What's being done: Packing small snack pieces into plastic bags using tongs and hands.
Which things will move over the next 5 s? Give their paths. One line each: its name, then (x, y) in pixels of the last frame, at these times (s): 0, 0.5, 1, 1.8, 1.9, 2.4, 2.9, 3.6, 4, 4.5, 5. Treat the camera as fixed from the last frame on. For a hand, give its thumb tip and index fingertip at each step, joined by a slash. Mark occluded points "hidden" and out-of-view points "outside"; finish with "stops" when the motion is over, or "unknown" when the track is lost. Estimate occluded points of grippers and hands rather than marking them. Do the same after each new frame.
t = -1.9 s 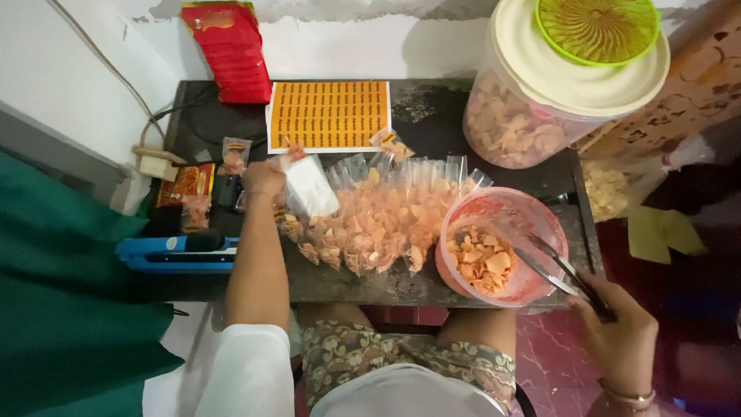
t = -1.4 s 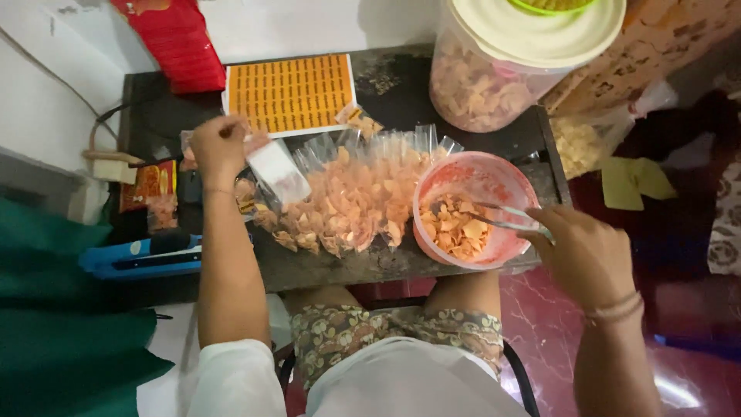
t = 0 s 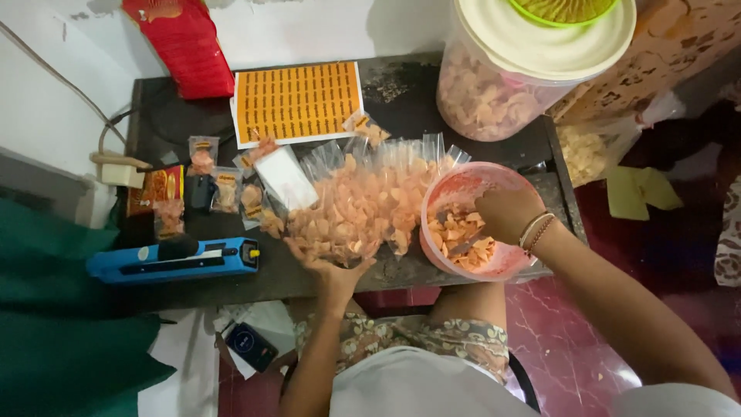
small clear plastic bag: hidden hidden hidden hidden hidden (327, 286) (333, 287) (345, 279) stops
pile of snack-filled clear bags: (361, 202) (370, 200) (369, 189) stops
left hand: (367, 262)/(313, 238) (384, 238)/(353, 216) (392, 228)/(354, 207) (383, 244)/(333, 225) (376, 248)/(331, 232) (328, 298)/(319, 290) (329, 294)/(327, 284) (341, 287)/(337, 272) (337, 288)/(335, 275) stops
right hand: (484, 237)/(483, 217) (481, 238)/(483, 217) (480, 241)/(482, 218) (469, 219)/(473, 207) (473, 212)/(476, 205) (504, 211)/(506, 222) (481, 211)/(489, 225) (490, 211)/(493, 225) (487, 212)/(493, 224) (489, 221)/(494, 226) (492, 217)/(499, 230)

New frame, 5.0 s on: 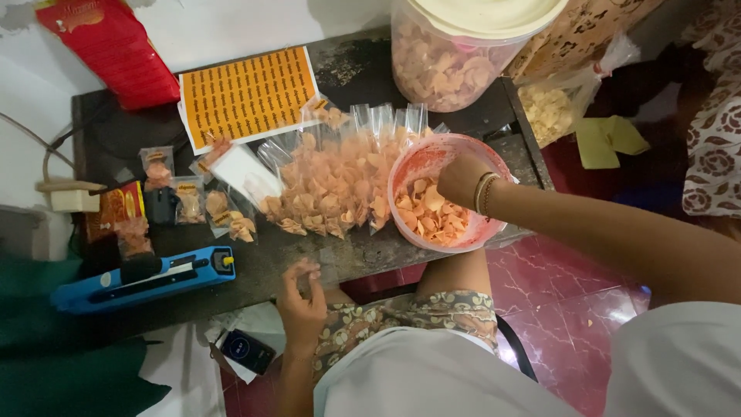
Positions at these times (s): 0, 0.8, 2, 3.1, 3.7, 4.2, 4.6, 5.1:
metal tongs with black handles: hidden (460, 190) (512, 176) (507, 199) (509, 200) (512, 199) (511, 198) (498, 199)
small clear plastic bag: (321, 265) (321, 267) (377, 229) (388, 231) (400, 227) (399, 227) (402, 227) (403, 221)
orange snack chip: hidden hidden (455, 177) (453, 192) (456, 190) (457, 188) (455, 188) (442, 189)
left hand: (311, 276)/(311, 268) (319, 273)/(307, 256) (390, 229)/(392, 217) (413, 248)/(384, 228) (416, 269)/(405, 242) (405, 235)/(396, 233) (410, 233)/(394, 228) (413, 233)/(392, 227)
right hand: (463, 185)/(471, 197) (480, 181)/(489, 181) (527, 187)/(519, 172) (520, 214)/(514, 192) (520, 213)/(514, 195) (524, 210)/(520, 194) (524, 212)/(520, 192) (509, 211)/(505, 190)

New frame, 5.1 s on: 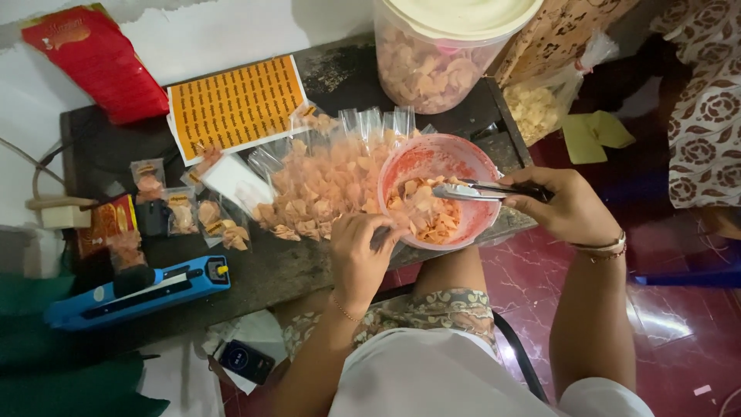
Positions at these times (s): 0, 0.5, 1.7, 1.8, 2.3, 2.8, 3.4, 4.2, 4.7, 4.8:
metal tongs with black handles: (492, 192) (487, 191) (462, 198) (462, 197) (468, 190) (518, 138) (437, 183) (436, 190) (446, 184) (454, 174)
small clear plastic bag: (399, 219) (399, 216) (411, 221) (411, 221) (411, 220) (395, 217) (318, 262) (320, 264) (342, 245) (349, 237)
orange snack chip: (437, 185) (426, 194) (409, 223) (408, 222) hidden hidden hidden hidden hidden hidden
left hand: (410, 230)/(389, 225) (406, 225)/(387, 223) (437, 238)/(424, 200) (433, 238)/(426, 201) (429, 230)/(423, 199) (410, 231)/(401, 203) (339, 271)/(324, 252) (341, 271)/(326, 252) (358, 259)/(348, 238) (367, 246)/(352, 226)
right hand: (503, 204)/(498, 184) (504, 204)/(497, 181) (487, 199)/(474, 177) (488, 199)/(476, 176) (491, 185)/(481, 177) (546, 146)/(538, 122) (448, 182)/(463, 189) (446, 181)/(467, 183) (452, 176)/(463, 181) (466, 173)/(461, 167)

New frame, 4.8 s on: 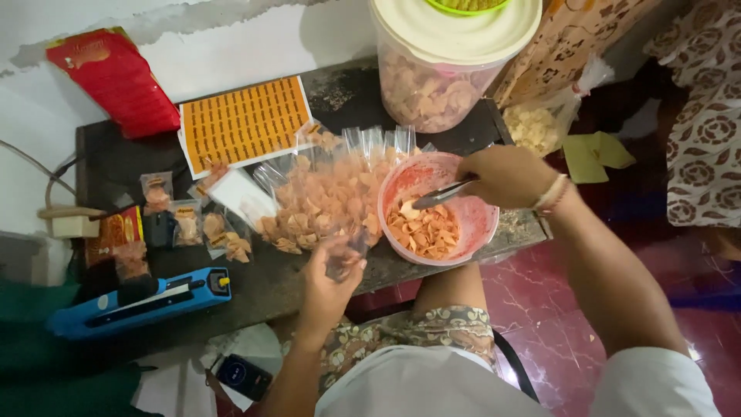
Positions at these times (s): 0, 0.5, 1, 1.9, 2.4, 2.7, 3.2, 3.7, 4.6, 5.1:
metal tongs with black handles: (449, 191) (533, 143) (519, 143) (503, 150) (480, 150) (483, 141) (445, 166) (444, 174) (474, 132) (438, 205)
small clear plastic bag: (346, 251) (392, 213) (394, 206) (399, 201) (402, 201) (401, 202) (408, 200) (412, 197) (399, 196) (317, 258)
pale orange snack chip: (409, 210) (442, 158) (428, 160) (423, 177) (413, 184) (414, 185) (406, 202) (407, 209) hidden hidden
left hand: (363, 261)/(349, 240) (404, 218)/(389, 195) (406, 209)/(390, 191) (407, 206)/(395, 187) (413, 207)/(401, 182) (412, 210)/(396, 181) (430, 206)/(415, 182) (426, 209)/(418, 182) (412, 207)/(404, 185) (335, 259)/(319, 241)
right hand: (461, 191)/(456, 185) (567, 151)/(558, 126) (546, 153)/(537, 138) (530, 156)/(520, 136) (505, 149)/(505, 135) (513, 131)/(508, 122) (470, 147)/(461, 152) (462, 155)/(460, 161) (497, 115)/(476, 119) (448, 211)/(457, 202)

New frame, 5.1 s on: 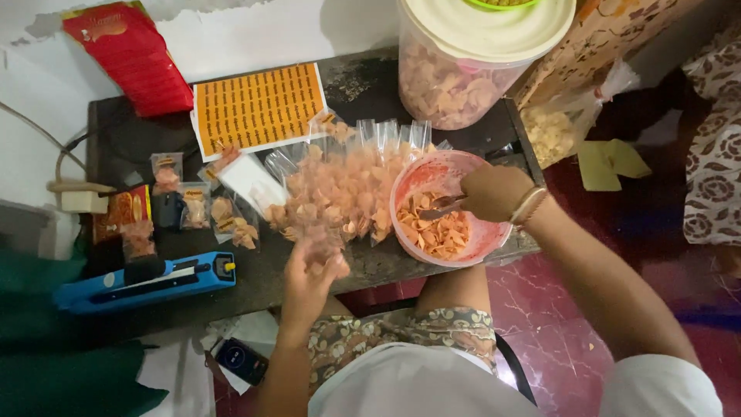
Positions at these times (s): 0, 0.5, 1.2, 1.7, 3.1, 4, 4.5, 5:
metal tongs with black handles: (449, 206) (430, 206) hidden hidden (465, 189) (497, 152) (502, 158) (507, 169)
small clear plastic bag: (323, 251) (315, 267) (314, 267) (315, 269) (353, 238) (405, 211) (411, 208) (423, 212)
orange snack chip: hidden hidden hidden hidden (424, 203) (428, 167) (433, 178) (443, 193)
left hand: (342, 254)/(326, 234) (327, 266)/(321, 249) (328, 269)/(322, 253) (328, 268)/(315, 250) (371, 249)/(356, 219) (417, 225)/(401, 196) (419, 227)/(408, 202) (425, 234)/(414, 201)
right hand: (459, 212)/(469, 204) (447, 202)/(457, 215) (435, 216)/(467, 211) (459, 194)/(458, 198) (483, 175)/(479, 181) (528, 155)/(513, 139) (529, 160)/(512, 148) (537, 168)/(518, 164)

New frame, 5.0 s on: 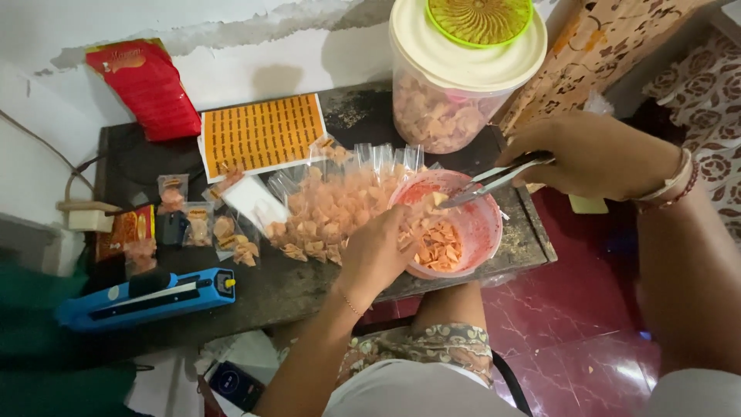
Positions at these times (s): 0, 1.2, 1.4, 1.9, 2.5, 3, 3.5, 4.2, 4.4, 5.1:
metal tongs with black handles: (492, 180) (475, 184) (464, 196) (465, 188) (496, 157) (501, 203) (507, 238) (502, 231) (502, 230) (516, 237)
small clear plastic bag: (417, 222) (425, 221) (423, 223) (425, 221) (393, 229) (295, 292) (280, 268) (279, 244) stops
orange snack chip: (435, 203) (425, 222) (422, 226) (422, 223) hidden hidden hidden hidden hidden hidden
left hand: (420, 243)/(408, 213) (434, 238)/(426, 199) (437, 245)/(434, 207) (438, 232)/(436, 203) (409, 231)/(403, 209) (304, 291)/(298, 286) (287, 276)/(273, 263) (266, 287)/(276, 287) (228, 254)/(246, 253) (239, 198)/(225, 205)
right hand: (519, 178)/(502, 175) (497, 169)/(486, 171) (487, 181)/(483, 183) (487, 168)/(473, 173) (521, 153)/(518, 145) (515, 219)/(509, 189) (518, 262)/(523, 233) (516, 254)/(519, 222) (518, 254)/(521, 223) (529, 261)/(536, 229)

